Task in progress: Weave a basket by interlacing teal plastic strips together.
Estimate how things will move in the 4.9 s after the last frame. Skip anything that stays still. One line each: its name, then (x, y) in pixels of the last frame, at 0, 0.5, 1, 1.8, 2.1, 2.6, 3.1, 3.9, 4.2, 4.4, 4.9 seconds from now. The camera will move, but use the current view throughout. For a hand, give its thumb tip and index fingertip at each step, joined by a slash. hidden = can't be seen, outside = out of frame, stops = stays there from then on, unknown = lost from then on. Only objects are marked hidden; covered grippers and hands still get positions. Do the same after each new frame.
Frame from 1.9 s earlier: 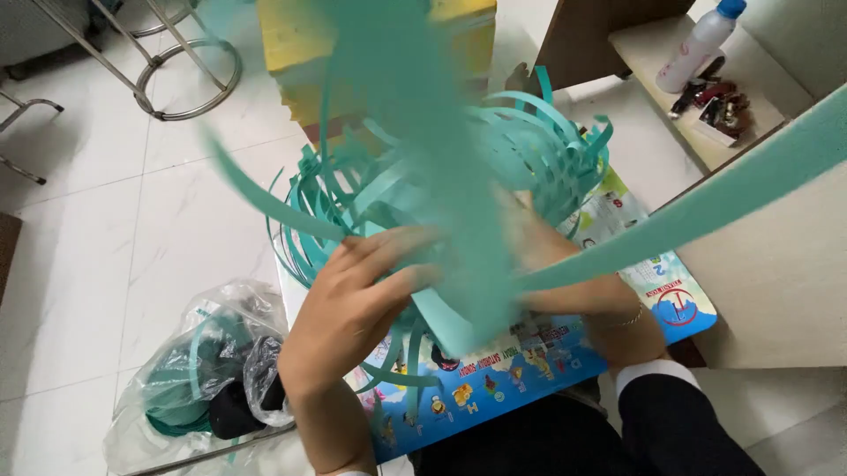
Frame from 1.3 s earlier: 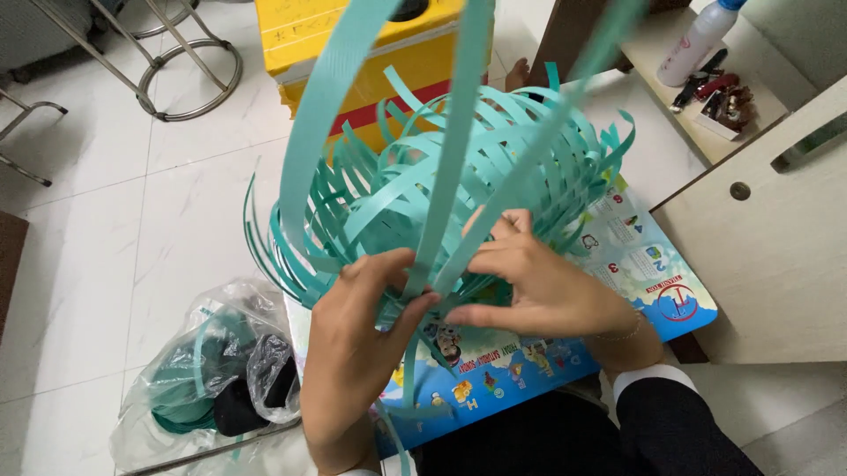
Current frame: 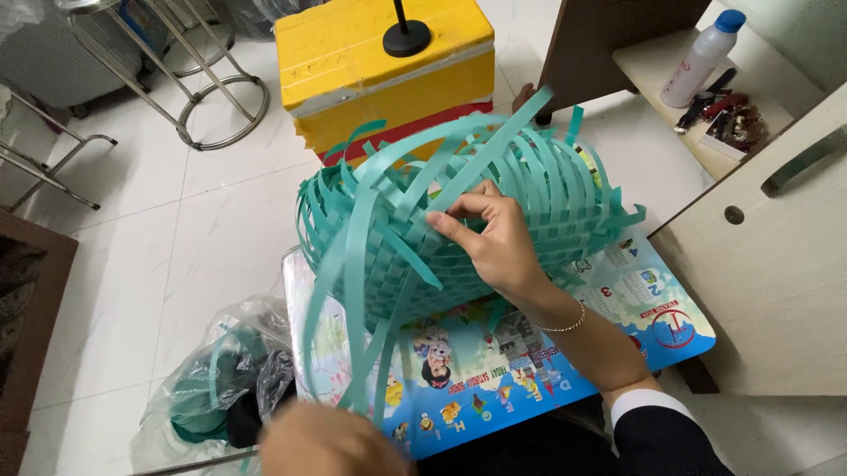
teal woven plastic strip basket: (457, 225) (449, 222) (437, 224) (417, 231) (415, 230) (423, 230) (425, 231) (425, 231) (418, 236) (414, 236) (410, 247)
right hand: (429, 217)/(438, 232) (420, 210)/(434, 230) (413, 220)/(424, 228) (411, 232)/(406, 224) (404, 237)/(397, 230) (413, 230)/(403, 219) (413, 224)/(403, 217) (396, 242)/(417, 244) (397, 252)/(428, 254) (400, 245)/(418, 259) (464, 257)/(465, 259)

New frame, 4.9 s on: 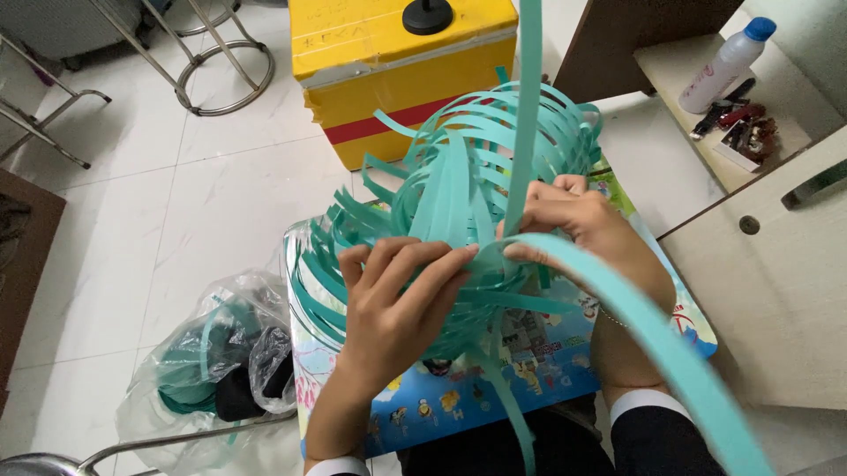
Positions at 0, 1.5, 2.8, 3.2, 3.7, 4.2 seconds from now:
teal woven plastic strip basket: (450, 231) (468, 230) (465, 230) (463, 228) (469, 230) (474, 230)
left hand: (460, 260)/(474, 247) (480, 256)/(482, 229) (479, 258)/(457, 238) (472, 257)/(464, 265) (473, 260)/(478, 264) (472, 260)/(511, 300)
right hand: (504, 246)/(504, 248) (509, 230)/(505, 217) (490, 219)/(492, 207) (487, 200)/(509, 145) (484, 205)/(524, 112) (489, 199)/(528, 120)

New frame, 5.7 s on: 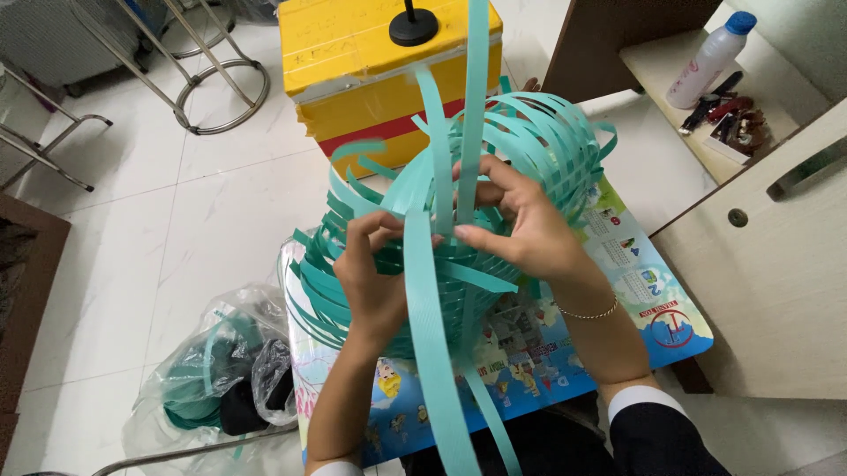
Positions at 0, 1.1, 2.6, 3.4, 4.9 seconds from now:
left hand: (434, 234)/(397, 217) (417, 233)/(410, 208) (415, 237)/(422, 206) (417, 224)/(432, 234) (405, 239)/(407, 219)
right hand: (453, 241)/(445, 178) (446, 226)/(445, 204) (443, 235)/(441, 206) (446, 220)/(446, 200) (445, 233)/(443, 201)

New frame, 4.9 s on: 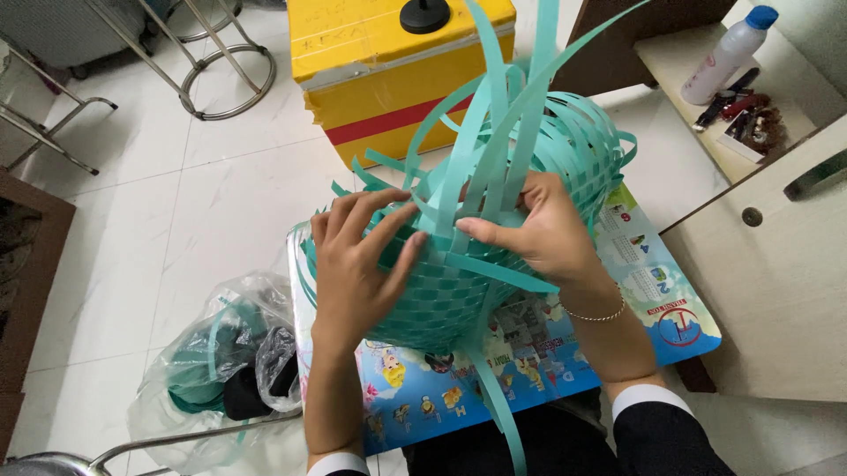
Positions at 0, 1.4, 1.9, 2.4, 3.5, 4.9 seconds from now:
left hand: (418, 230)/(420, 210) (433, 231)/(433, 226) (417, 236)/(412, 249) (421, 229)/(415, 220) (398, 245)/(422, 254) (366, 202)/(365, 185)
right hand: (459, 226)/(457, 193) (450, 216)/(490, 208) (457, 234)/(474, 242) (447, 242)/(472, 248) (460, 217)/(471, 215) (487, 234)/(479, 219)

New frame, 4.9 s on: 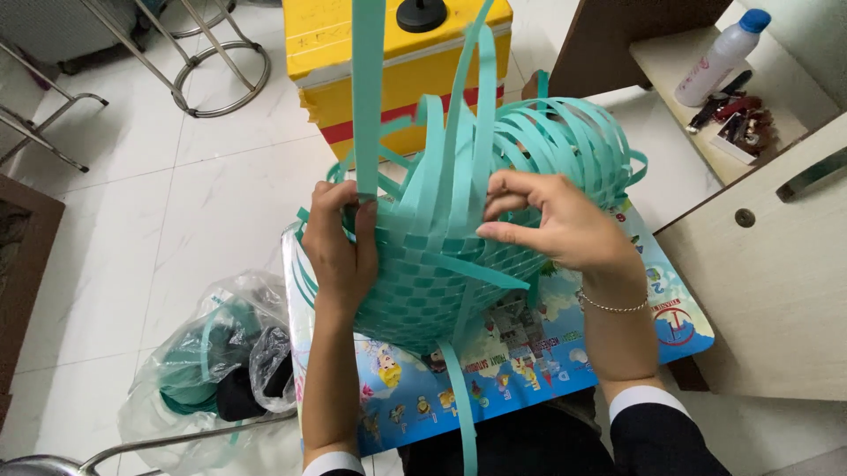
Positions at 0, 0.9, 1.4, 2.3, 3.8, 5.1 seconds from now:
teal woven plastic strip basket: (461, 225) (458, 226) (461, 228) (464, 228) (458, 227) (483, 244)
left hand: (363, 200)/(362, 183) (381, 224)/(385, 208) (390, 233)/(377, 232) (388, 245)/(379, 243) (452, 257)/(466, 223) (474, 265)/(475, 265)
right hand: (484, 233)/(476, 217) (463, 238)/(477, 229) (475, 239)/(475, 221) (488, 215)/(479, 206) (466, 230)/(474, 236) (535, 250)/(537, 257)

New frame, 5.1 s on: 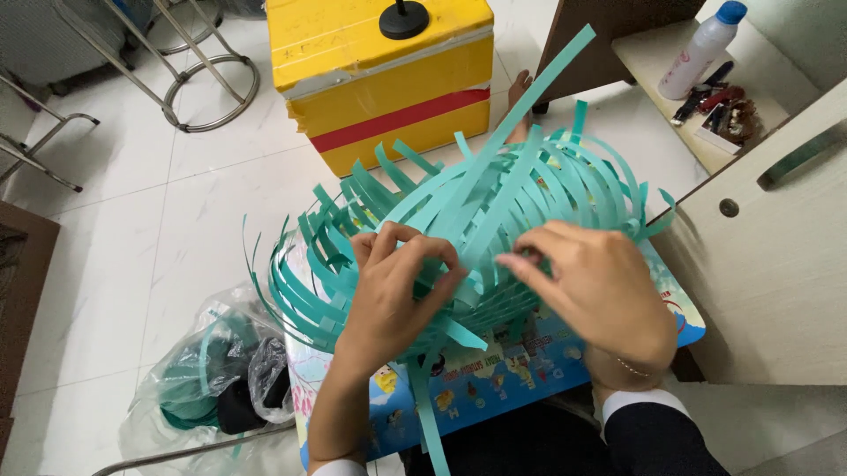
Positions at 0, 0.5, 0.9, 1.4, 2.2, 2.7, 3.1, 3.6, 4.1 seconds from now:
teal woven plastic strip basket: (461, 245) (444, 235) (421, 228) (423, 233) (422, 239) (425, 238) (427, 237) (437, 245) (447, 248)
left hand: (454, 266)/(453, 266) (406, 248)/(411, 231) (390, 259)/(393, 254) (381, 256)/(383, 254) (356, 243)/(348, 216) (396, 270)/(395, 251) (393, 257)/(386, 250) (425, 274)/(423, 254) (435, 270)/(423, 267)
right hand: (512, 248)/(516, 255) (461, 250)/(458, 238) (425, 242)/(440, 240) (435, 242)/(440, 239) (423, 270)/(447, 261) (416, 256)/(429, 244) (425, 229)/(431, 209) (417, 235)/(420, 220) (447, 232)/(431, 224)

